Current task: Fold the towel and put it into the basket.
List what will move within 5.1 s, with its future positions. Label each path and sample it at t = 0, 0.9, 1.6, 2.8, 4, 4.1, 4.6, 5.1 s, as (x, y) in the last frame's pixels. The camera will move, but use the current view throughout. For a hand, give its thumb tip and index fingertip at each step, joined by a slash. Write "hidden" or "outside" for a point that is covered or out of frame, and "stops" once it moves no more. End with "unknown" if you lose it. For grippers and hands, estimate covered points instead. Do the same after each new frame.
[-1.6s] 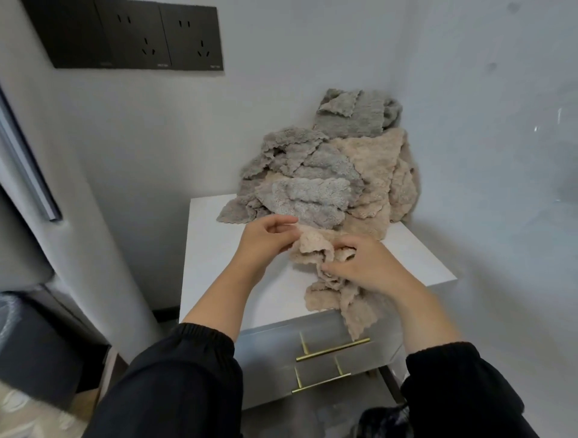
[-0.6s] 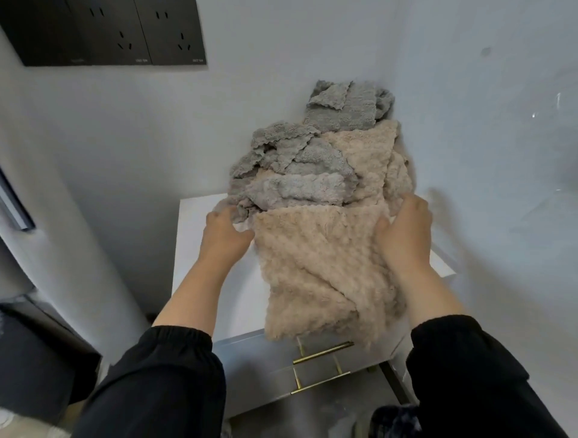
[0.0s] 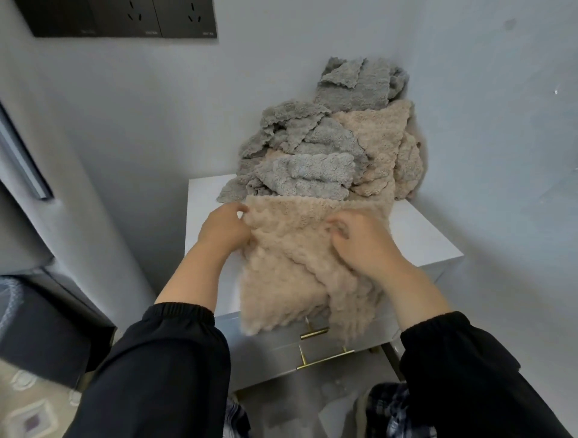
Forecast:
beige textured towel: (307, 262) (318, 268) (322, 264) (323, 238) (314, 244) (320, 243) (332, 252) (330, 251)
left hand: (243, 231)/(250, 208) (282, 230)/(276, 208) (251, 213)/(248, 221) (258, 223)/(252, 221) (250, 220)/(244, 211) (245, 230)/(253, 222) (253, 248)/(264, 227) (234, 229)/(244, 239)
right hand: (330, 224)/(323, 217) (356, 230)/(361, 217) (394, 215)/(393, 222) (395, 245)/(391, 243) (358, 244)/(360, 235) (337, 268)/(338, 251) (330, 244)/(322, 236) (313, 256)/(311, 235)

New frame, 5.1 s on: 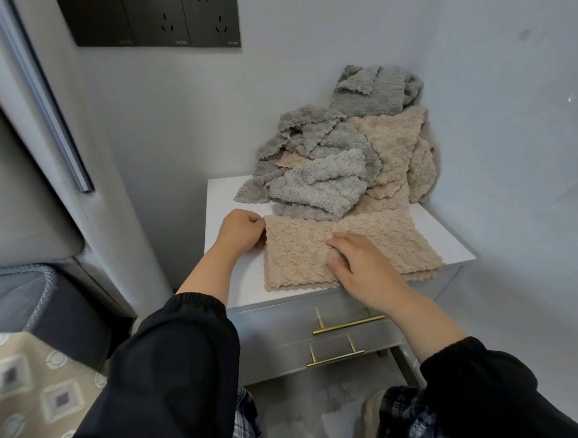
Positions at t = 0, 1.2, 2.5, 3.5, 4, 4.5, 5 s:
beige textured towel: (343, 250) (350, 245) (348, 251) (357, 291) (361, 273) (340, 272) (339, 272)
left hand: (251, 227)/(261, 237) (331, 262)/(340, 257) (333, 253)/(332, 229) (355, 227)/(354, 230) (348, 229)/(348, 233) (305, 211)/(312, 212) (308, 205)/(305, 214)
right hand: (326, 255)/(324, 235) (435, 256)/(439, 264) (417, 257)/(427, 272) (405, 215)/(392, 201) (390, 220)/(391, 208) (363, 200)/(381, 216) (371, 215)/(359, 214)

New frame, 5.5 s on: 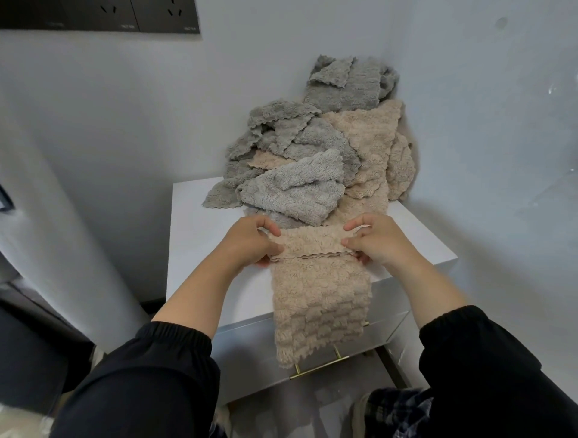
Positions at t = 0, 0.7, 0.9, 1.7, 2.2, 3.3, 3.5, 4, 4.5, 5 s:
beige textured towel: (320, 284) (319, 283) (321, 273) (321, 271) (321, 273) (312, 237) (311, 240) (314, 250) (312, 256) (316, 246)
left hand: (280, 249)/(276, 237) (281, 252)/(274, 241) (278, 236)/(277, 223) (296, 229)/(289, 243) (296, 255)/(285, 238) (272, 233)/(272, 221) (270, 236)/(272, 224) (295, 225)/(279, 240) (296, 260)/(282, 234) (301, 253)/(295, 240)
right hand: (342, 243)/(344, 232) (340, 247)/(346, 239) (344, 232)/(345, 218) (339, 224)/(350, 237) (333, 250)/(352, 249) (339, 229)/(338, 212) (338, 236)/(336, 222) (338, 228)/(341, 241) (335, 260)/(336, 228) (333, 232)/(329, 226)

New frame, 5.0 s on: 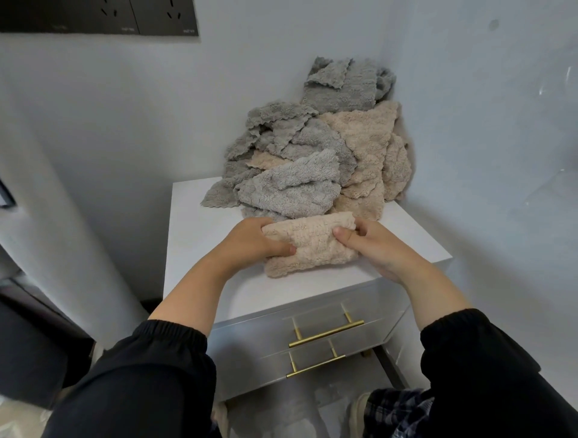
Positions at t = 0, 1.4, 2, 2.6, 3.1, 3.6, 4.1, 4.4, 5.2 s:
beige textured towel: (311, 244) outside outside outside outside outside outside outside outside
left hand: (297, 251)/(290, 238) outside outside outside outside outside outside outside outside
right hand: (328, 230)/(323, 224) outside outside outside outside outside outside outside outside

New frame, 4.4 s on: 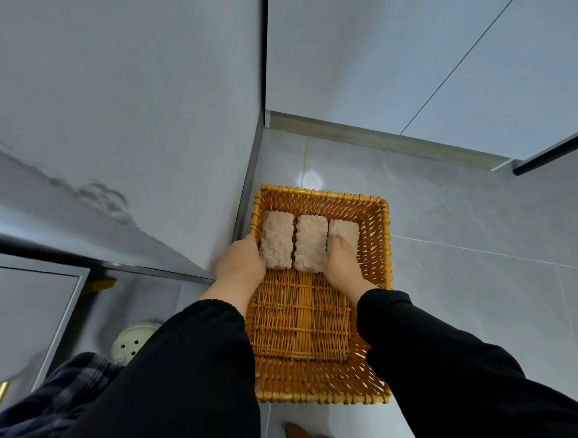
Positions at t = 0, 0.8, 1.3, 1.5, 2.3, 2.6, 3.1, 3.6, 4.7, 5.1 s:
beige textured towel: (342, 240) (410, 338) hidden hidden hidden hidden hidden hidden hidden hidden
left hand: (253, 250)/(257, 251) (296, 243)/(310, 161) unknown
right hand: (326, 255)/(330, 235) (375, 187)/(379, 137) unknown

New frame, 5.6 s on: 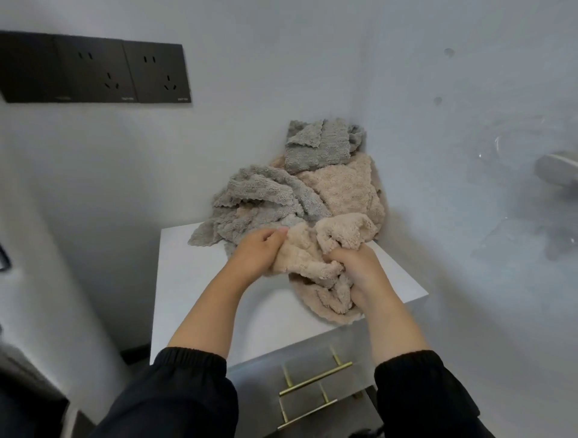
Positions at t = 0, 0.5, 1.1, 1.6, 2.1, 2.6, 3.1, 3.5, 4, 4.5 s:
beige textured towel: (325, 262) (321, 288) (320, 290) (323, 310) (313, 308) (307, 309) (317, 304) (312, 307) (306, 319) (299, 321)
left hand: (285, 223)/(291, 242) (291, 277)/(290, 272) (275, 278)/(270, 276) (278, 285)/(283, 285) (247, 260)/(235, 235) (246, 278)/(235, 244) (302, 366)/(289, 326) (277, 331)/(279, 339) (263, 303)/(273, 283) (252, 278)/(253, 280)
right hand: (321, 257)/(320, 238) (325, 267)/(319, 251) (348, 268)/(339, 240) (347, 254)/(341, 250) (372, 257)/(378, 236) (292, 293)/(298, 269) (302, 283)/(314, 268) (307, 290)/(310, 287) (297, 308)/(301, 302) (299, 293)/(300, 292)

